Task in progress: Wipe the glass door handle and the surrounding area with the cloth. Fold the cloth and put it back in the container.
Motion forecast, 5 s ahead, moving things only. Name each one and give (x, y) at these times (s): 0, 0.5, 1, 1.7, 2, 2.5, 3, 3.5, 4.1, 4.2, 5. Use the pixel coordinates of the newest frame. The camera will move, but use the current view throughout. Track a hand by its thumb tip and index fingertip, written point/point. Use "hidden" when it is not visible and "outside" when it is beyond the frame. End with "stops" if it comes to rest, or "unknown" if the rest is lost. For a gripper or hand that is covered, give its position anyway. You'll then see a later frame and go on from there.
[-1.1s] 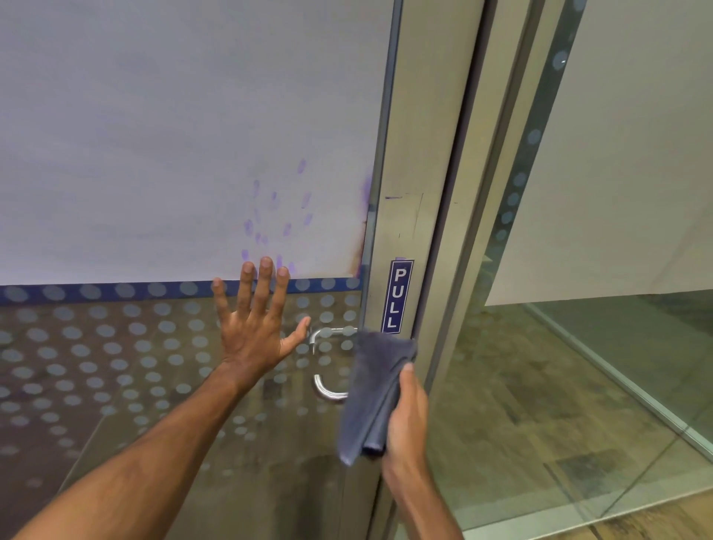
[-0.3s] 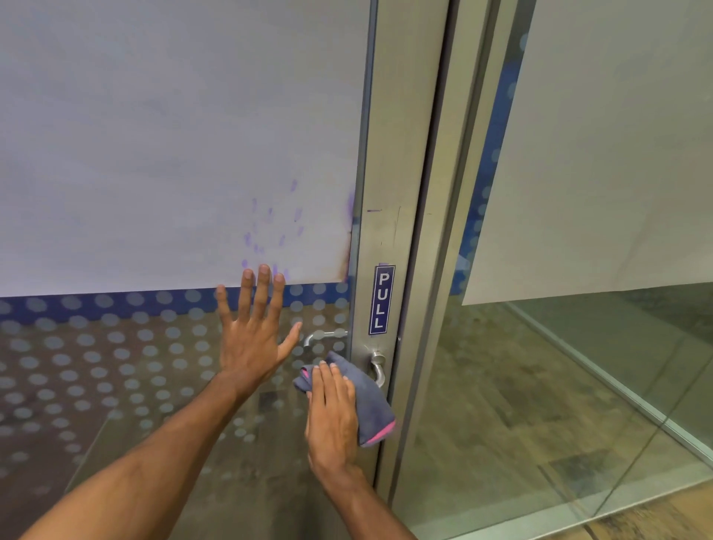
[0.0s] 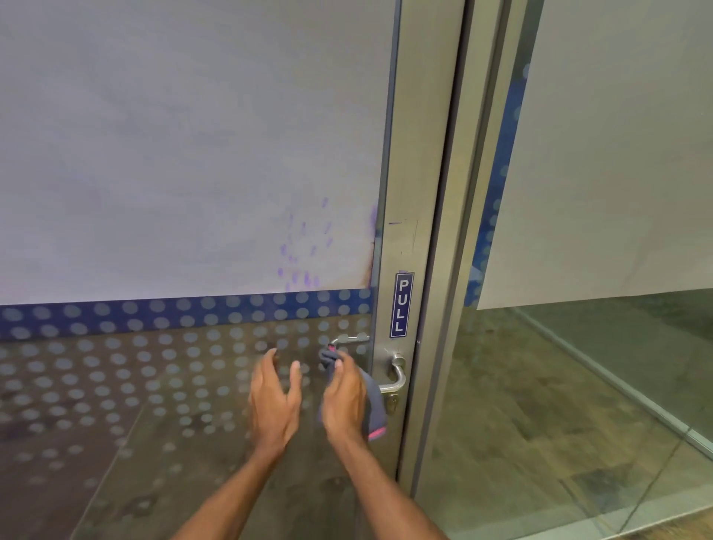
gray and pink cloth: (370, 399) (252, 423) (300, 445) outside outside outside hidden hidden hidden hidden hidden
left hand: (296, 360)/(281, 353) (234, 376)/(280, 372) (253, 406)/(273, 419) (437, 459)/(437, 481) (489, 454)/(495, 488) outside unknown
right hand: (343, 363)/(335, 351) (237, 401)/(261, 362) (333, 393)/(320, 395) outside outside outside unknown

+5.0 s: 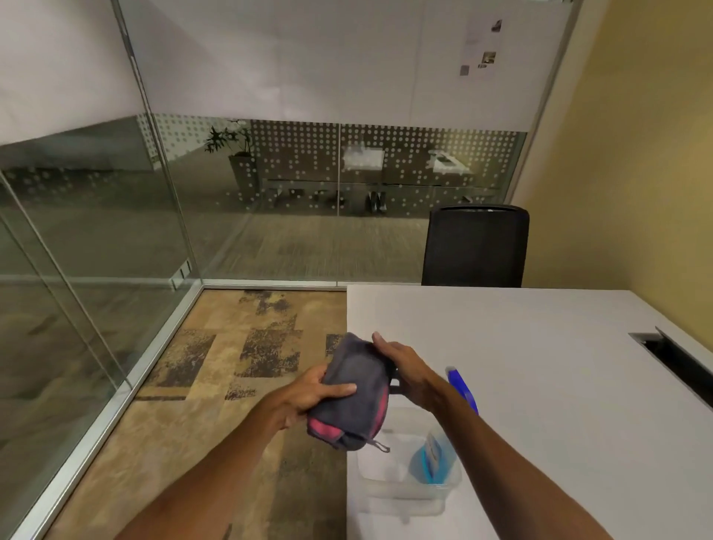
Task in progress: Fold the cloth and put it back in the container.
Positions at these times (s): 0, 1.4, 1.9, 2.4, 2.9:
gray and pink cloth: (353, 395) (389, 447) (384, 450) stops
left hand: (361, 393)/(354, 379) (376, 461)/(367, 405) (385, 471)/(366, 450) (386, 478)/(369, 435) (384, 465)/(375, 429)
right hand: (371, 337)/(367, 351) (387, 447)/(390, 446) (392, 440)/(401, 427) (386, 444)/(389, 427) (382, 454)/(391, 423)

